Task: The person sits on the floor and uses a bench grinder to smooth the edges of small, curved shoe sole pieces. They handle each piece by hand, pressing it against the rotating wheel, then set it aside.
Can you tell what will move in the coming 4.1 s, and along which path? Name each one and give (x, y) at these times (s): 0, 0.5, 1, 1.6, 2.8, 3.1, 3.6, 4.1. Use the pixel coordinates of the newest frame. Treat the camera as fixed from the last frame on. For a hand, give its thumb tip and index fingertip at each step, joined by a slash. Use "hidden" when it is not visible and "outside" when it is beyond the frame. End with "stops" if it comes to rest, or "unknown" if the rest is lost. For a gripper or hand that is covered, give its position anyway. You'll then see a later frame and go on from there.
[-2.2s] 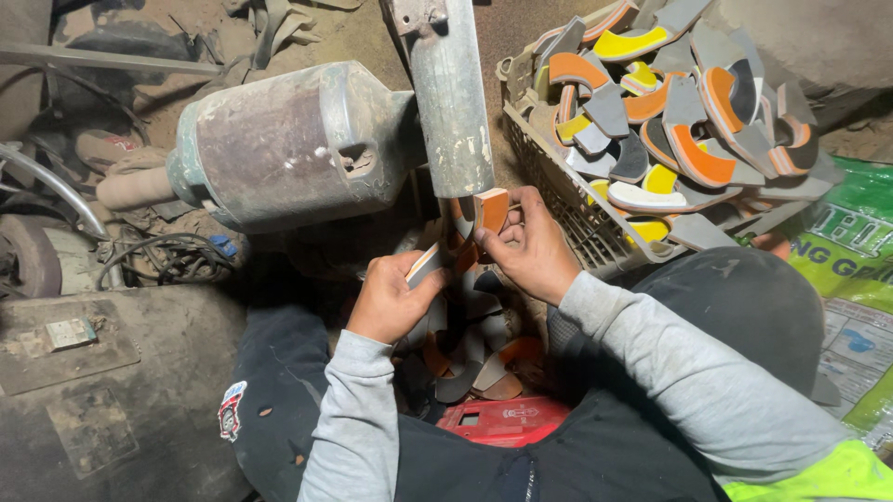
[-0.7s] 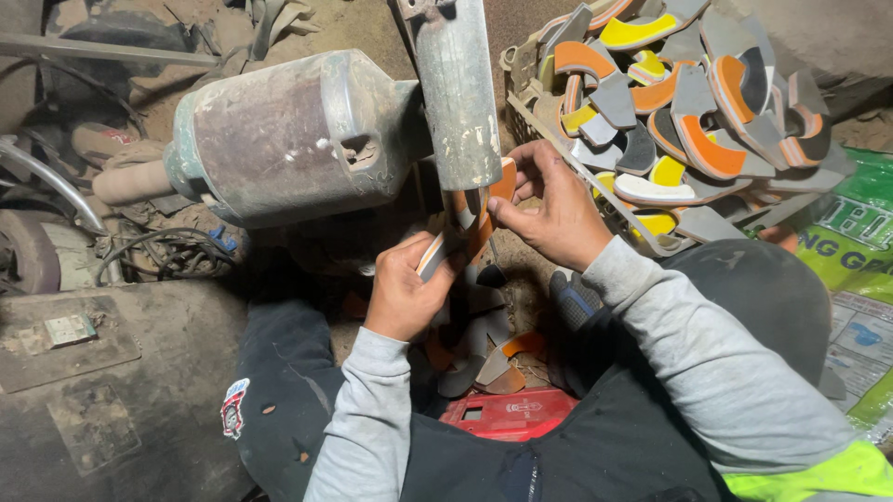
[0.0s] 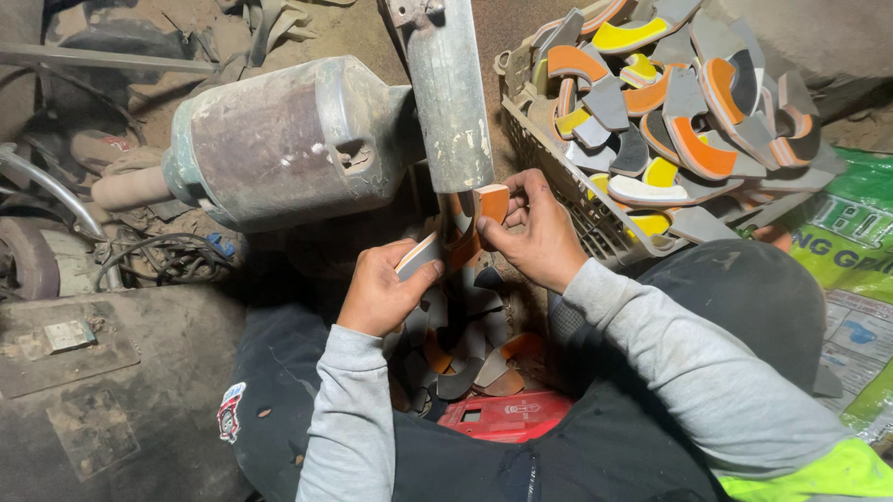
curved orange and gray sole piece: (459, 252) (469, 248) (478, 227) (453, 250) (444, 254) (454, 249) (477, 230) (477, 226)
left hand: (437, 266)/(425, 279) (446, 278)/(443, 268) (460, 238)/(466, 234) (428, 255)/(431, 256) (407, 247)/(410, 244) (428, 275)/(424, 254) (444, 237)/(452, 224) (446, 229)/(455, 219)
right hand: (485, 222)/(506, 190) (500, 223)/(514, 188) (501, 181)/(517, 146) (487, 220)/(503, 198) (492, 224)/(502, 210) (510, 236)/(508, 220) (515, 166)/(526, 167) (508, 154)/(520, 153)

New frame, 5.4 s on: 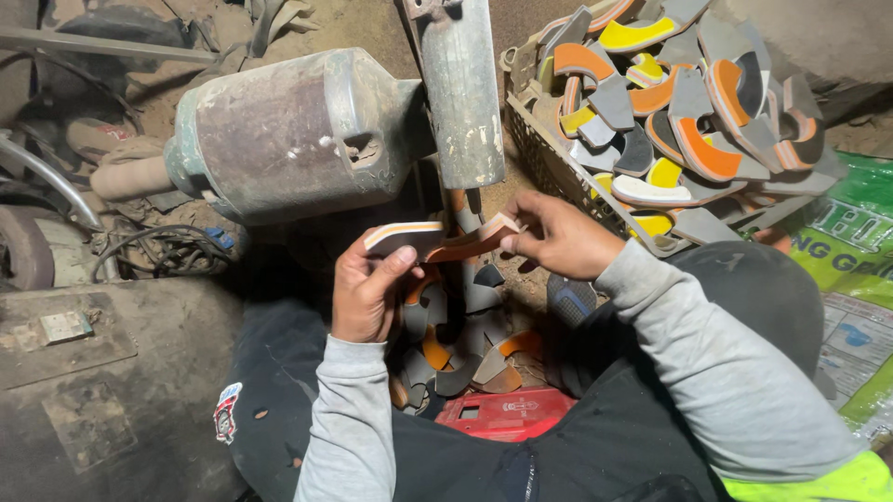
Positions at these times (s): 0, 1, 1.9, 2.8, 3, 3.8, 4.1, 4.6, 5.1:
curved orange and gray sole piece: (446, 247) (481, 221) (448, 249) (488, 215) (488, 213) (459, 229) (455, 235) (450, 244) (456, 255)
left hand: (409, 253)/(410, 234) (441, 229)/(455, 213) (400, 231)/(410, 237) (444, 233)/(467, 229) (445, 231)/(469, 229) (420, 234)/(434, 232) (413, 237)/(428, 238) (406, 238)/(418, 243) (422, 249)/(426, 239)
right hand: (504, 244)/(507, 230) (514, 151)/(531, 158) (493, 228)/(505, 236) (520, 148)/(530, 155) (518, 146)/(526, 154) (501, 179)/(513, 185) (497, 194)/(509, 201) (494, 217)/(510, 224) (513, 230)/(521, 232)

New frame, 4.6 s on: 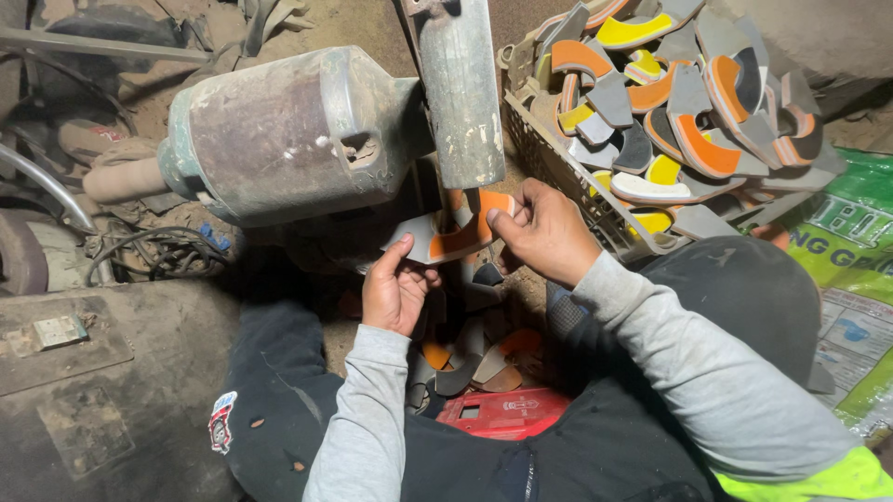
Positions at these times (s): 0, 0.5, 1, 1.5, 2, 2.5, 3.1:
curved orange and gray sole piece: (449, 244) (455, 255) (460, 233) (452, 248) (456, 255) (489, 217) (487, 213)
left hand: (404, 238)/(416, 243) (421, 250)/(424, 239) (419, 237)/(428, 235) (413, 248)/(425, 244) (422, 260)/(427, 243) (442, 231)/(468, 227) (436, 234)/(457, 222)
right hand: (493, 216)/(509, 224) (513, 229)/(520, 231) (499, 190)/(513, 192) (495, 211)/(507, 211) (515, 231)/(518, 227) (519, 149)/(531, 153) (511, 151)/(524, 154)

